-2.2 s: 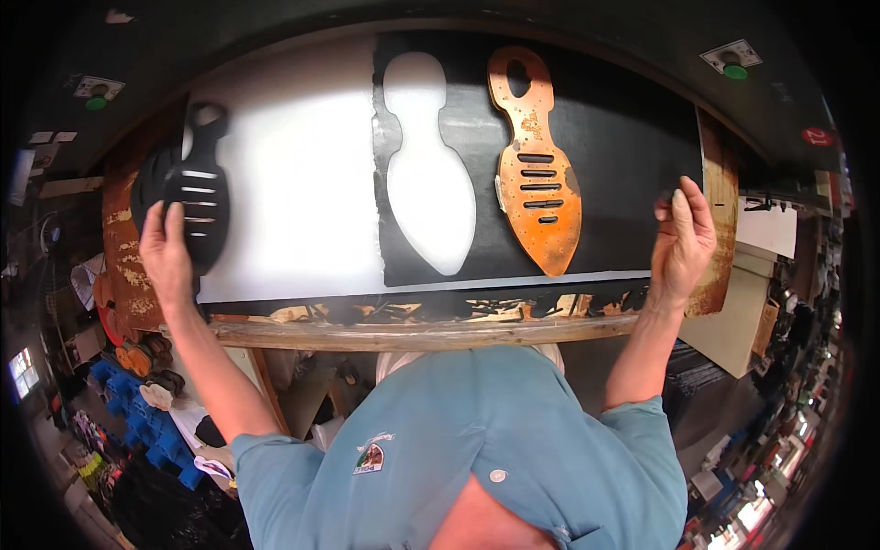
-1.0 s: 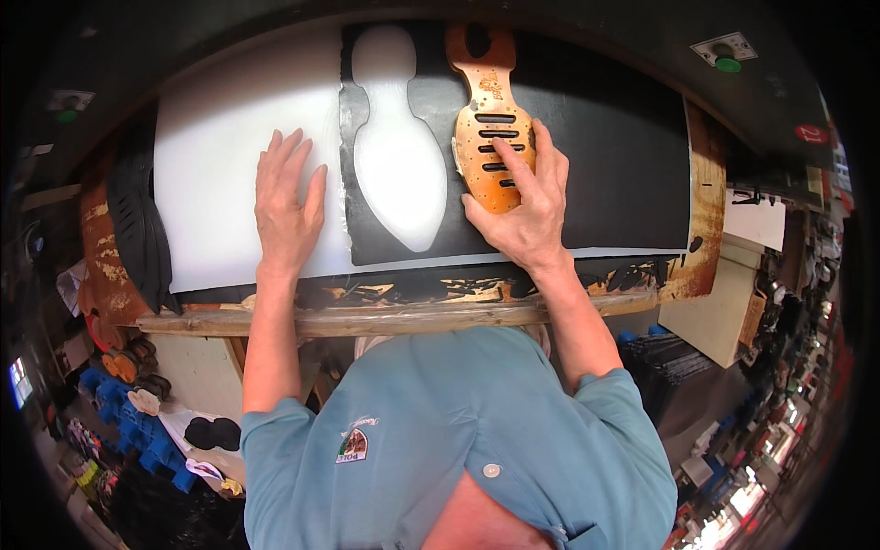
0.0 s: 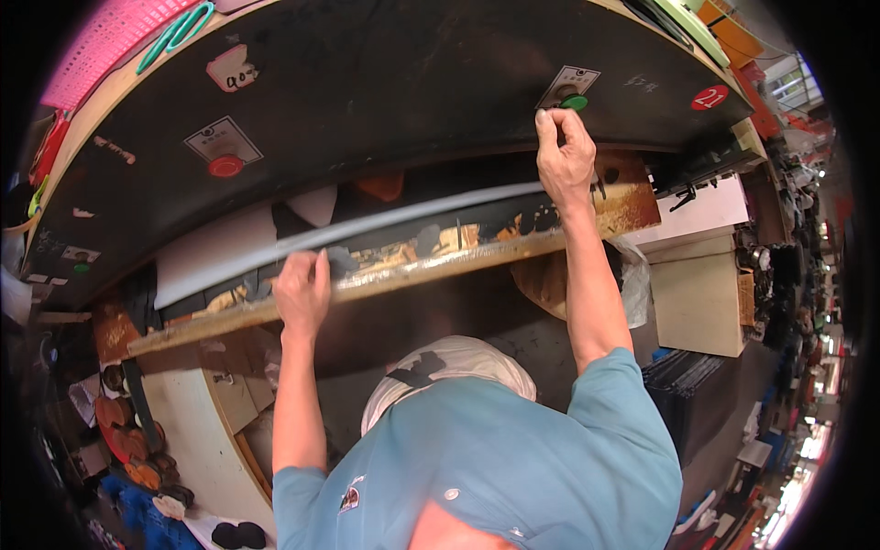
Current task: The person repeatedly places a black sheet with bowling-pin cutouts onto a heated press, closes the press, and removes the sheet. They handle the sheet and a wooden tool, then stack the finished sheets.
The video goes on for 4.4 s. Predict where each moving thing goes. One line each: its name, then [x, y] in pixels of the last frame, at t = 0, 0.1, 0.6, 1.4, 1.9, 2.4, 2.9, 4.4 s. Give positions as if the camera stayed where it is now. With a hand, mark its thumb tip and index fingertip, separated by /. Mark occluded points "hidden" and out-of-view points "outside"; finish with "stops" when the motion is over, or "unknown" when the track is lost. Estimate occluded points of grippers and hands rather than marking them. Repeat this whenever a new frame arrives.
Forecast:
orange sole-shaped cutting die: [381, 181] [381, 181] [381, 181] [381, 181] [417, 172] [423, 183] [459, 179] [484, 177]
sliding wooden press table with white board: [378, 217] [377, 219] [376, 215] [349, 229] stops
black slotted sole piece: hidden hidden hidden hidden hidden [400, 174] [329, 209] [151, 268]
left hand: [322, 256]/[315, 264] [322, 250]/[315, 259] [334, 254]/[322, 270] [338, 239]/[333, 241] [346, 196]/[344, 173] [421, 218]/[400, 177] [288, 235]/[294, 230] [124, 261]/[116, 257]
right hand: [540, 114]/[545, 124] [534, 166]/[537, 176] [493, 215]/[498, 221] [393, 209]/[411, 170] [383, 191]/[390, 149] [405, 181]/[407, 158] [440, 185]/[442, 160] [547, 123]/[542, 126]

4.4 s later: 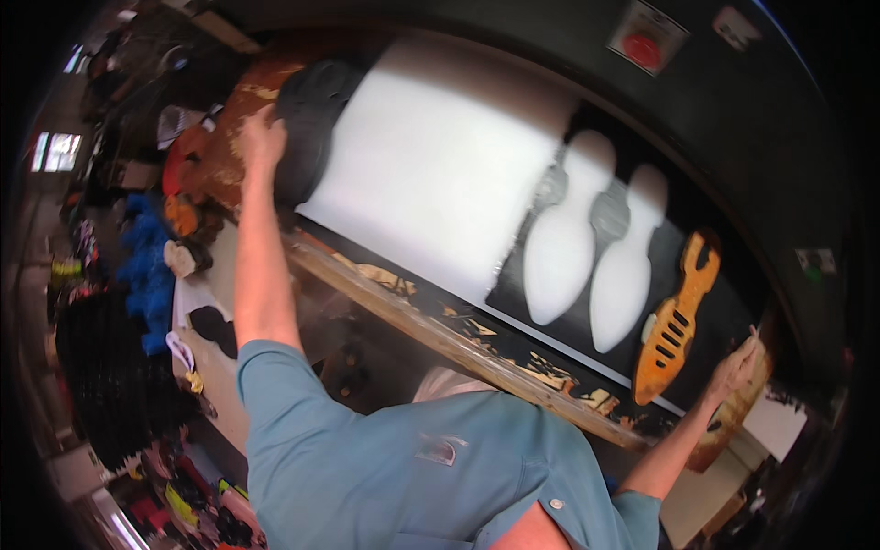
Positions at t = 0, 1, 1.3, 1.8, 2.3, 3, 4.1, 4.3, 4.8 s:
orange sole-shaped cutting die: [679, 313] [679, 279] [679, 284] [671, 281] [661, 337] hidden [702, 296] [708, 315] [703, 333]
sliding wooden press table with white board: [488, 234] [488, 234] [488, 234] [569, 273] [572, 271] [573, 259] [563, 256] stops
left hand: [277, 115]/[268, 104] [544, 224]/[560, 200] [545, 224]/[560, 201] [547, 375]/[542, 376] [570, 342]/[556, 340] [592, 351]/[571, 344] [648, 295]/[662, 270] [652, 300]/[661, 271] [662, 400]/[679, 347]
right hand: [754, 336]/[749, 325] [643, 320]/[680, 290] [639, 325]/[679, 294] [630, 321]/[678, 306] [722, 381]/[723, 377] [669, 389]/[670, 387] [670, 339]/[703, 297] [687, 363]/[710, 311] [687, 378]/[697, 327]

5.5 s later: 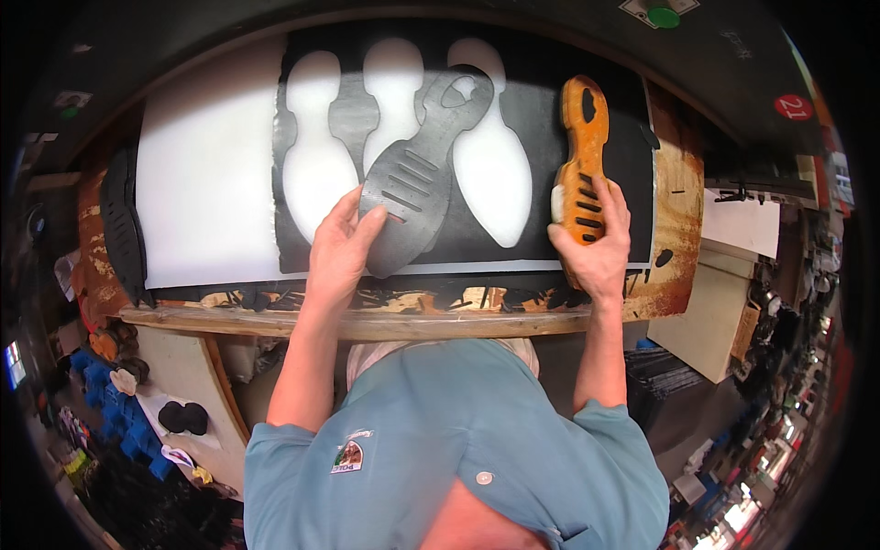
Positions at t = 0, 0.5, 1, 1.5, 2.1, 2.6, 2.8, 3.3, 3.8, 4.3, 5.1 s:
orange sole-shaped cutting die: [584, 173] [581, 172] [568, 145] [573, 141] [592, 238] [592, 238] [592, 238] [592, 238] [583, 152] [643, 174] [739, 231]
sliding wooden press table with white board: [392, 179] [392, 179] [392, 179] [398, 177] [403, 157] [406, 146] [395, 136] [394, 154] [396, 192] stops
black slotted sole piece: [419, 165] [143, 181] [120, 189] [120, 220] stops
black slotted sole piece: hidden hidden hidden hidden hidden hidden hidden hidden hidden [625, 177] [518, 151]
left hand: [380, 206]/[377, 181] [127, 218]/[120, 214] [136, 202]/[125, 201] [421, 297]/[416, 301] [417, 253]/[401, 259] [432, 257]/[411, 259] [430, 258]/[413, 263] [418, 279]/[401, 297] [502, 170]/[512, 143] [573, 237]/[562, 165] [409, 196]/[425, 194]
right hand: [556, 230]/[590, 177] [548, 231]/[584, 182] [543, 198]/[575, 147] [544, 205]/[590, 167] [604, 221]/[604, 220] [572, 246]/[571, 249] [568, 246]/[568, 247] [562, 270]/[563, 265] [533, 207]/[565, 145] [613, 232]/[606, 172] [708, 268]/[688, 199]

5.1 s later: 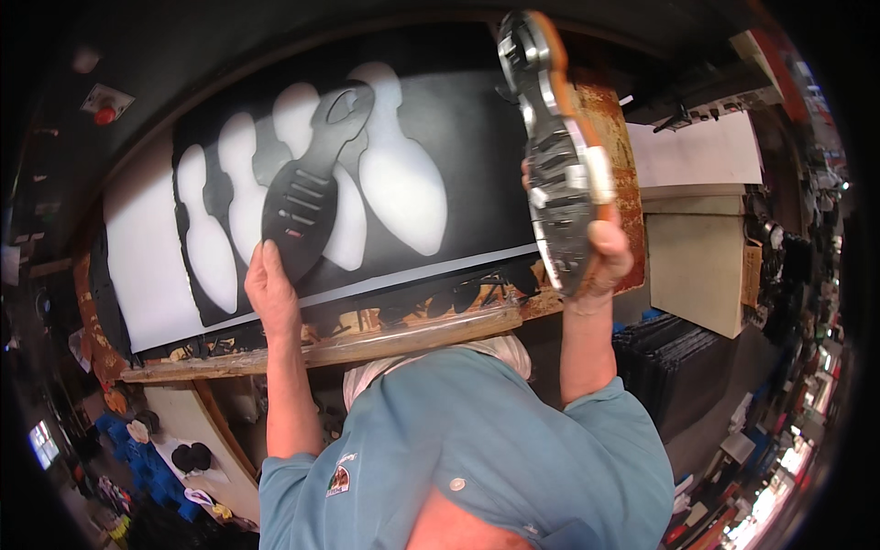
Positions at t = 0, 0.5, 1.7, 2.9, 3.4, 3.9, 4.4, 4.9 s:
orange sole-shaped cutting die: [560, 151] [598, 181] [514, 168] [506, 146] [539, 157] [557, 140] [453, 111] [458, 128]
sliding wooden press table with white board: [337, 227] [337, 227] [337, 227] [337, 227] [337, 227] [337, 227] [337, 227] [347, 211]
black slotted sole piece: [312, 179] [313, 183] [322, 183] [104, 298] stops
left hand: [269, 243]/[289, 236] [275, 243]/[287, 238] [285, 251]/[298, 234] [114, 310]/[100, 317] [455, 115]/[439, 84] [451, 213]/[457, 175] [405, 211]/[407, 183] [391, 324]/[384, 329]
right hand: [597, 222]/[565, 145] [652, 218]/[604, 170] [555, 190]/[564, 173] [523, 204]/[557, 155] [548, 205]/[570, 163] [543, 226]/[572, 164] [458, 189]/[485, 123] [471, 195]/[508, 145]

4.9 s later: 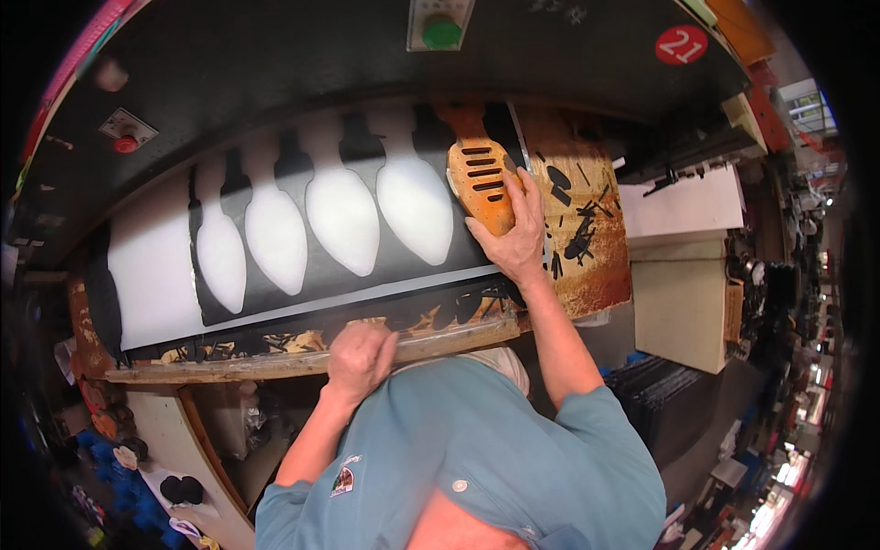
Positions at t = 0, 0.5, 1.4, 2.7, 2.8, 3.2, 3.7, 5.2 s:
orange sole-shaped cutting die: [476, 151] hidden hidden [528, 156] [530, 166] [498, 180] [505, 180] [517, 143]
sliding wooden press table with white board: [344, 241] [334, 237] [338, 221] [338, 245] stops
black slotted sole piece: hidden hidden hidden hidden [510, 166] [475, 179] [339, 189] [100, 283]
left hand: [396, 334]/[390, 338] [390, 313]/[378, 324] [398, 309]/[383, 315] [461, 189]/[449, 151] [494, 221]/[472, 165] [464, 241]/[467, 219] [311, 244]/[306, 224] [130, 291]/[109, 287]
right hand: [473, 219]/[508, 175] [452, 170]/[458, 171] [476, 289]/[479, 290] [542, 201]/[530, 158] [541, 207]/[527, 170] [511, 213]/[495, 182] [490, 238]/[512, 185] [507, 135]/[513, 128]

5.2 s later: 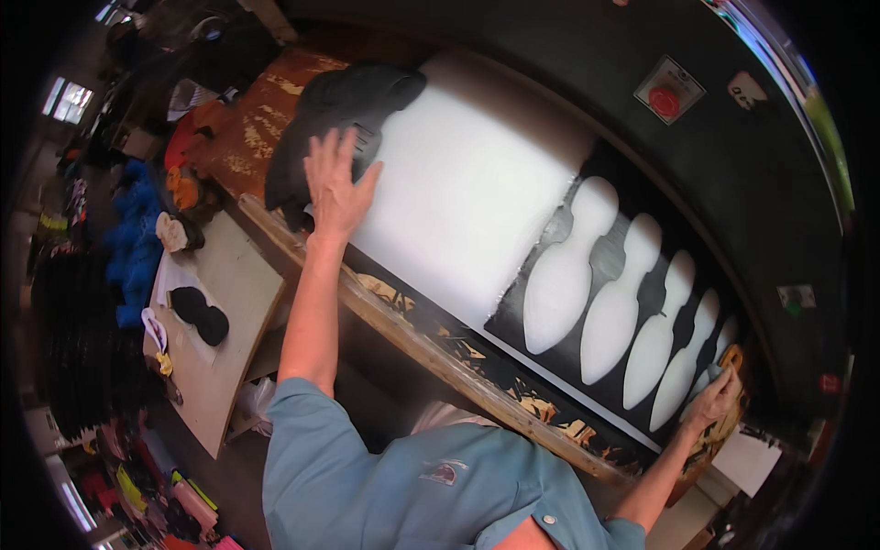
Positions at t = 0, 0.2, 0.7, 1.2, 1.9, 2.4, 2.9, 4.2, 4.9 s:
orange sole-shaped cutting die: [723, 378] [704, 408] [709, 396] [709, 403] [714, 409] [704, 467] [724, 471] [696, 421] [696, 421]
large black sheet: [649, 309] [649, 309] [649, 309] [649, 309] [649, 309] [639, 310] [613, 339] [613, 324] [596, 292]
left hand: [368, 168]/[346, 138] [360, 153]/[351, 131] [567, 296]/[581, 250] [628, 394]/[644, 379] [704, 333]/[701, 325] [631, 426]/[638, 415] [589, 498]/[578, 489] [522, 216]/[491, 219] [487, 189]/[471, 179]
right hand: [726, 371]/[729, 364] [734, 400]/[745, 401] [667, 414]/[710, 402] [673, 412]/[707, 395] [677, 413]/[712, 394] [686, 475]/[698, 451] [701, 481]/[719, 450] [701, 418]/[704, 416] [686, 412]/[691, 408]

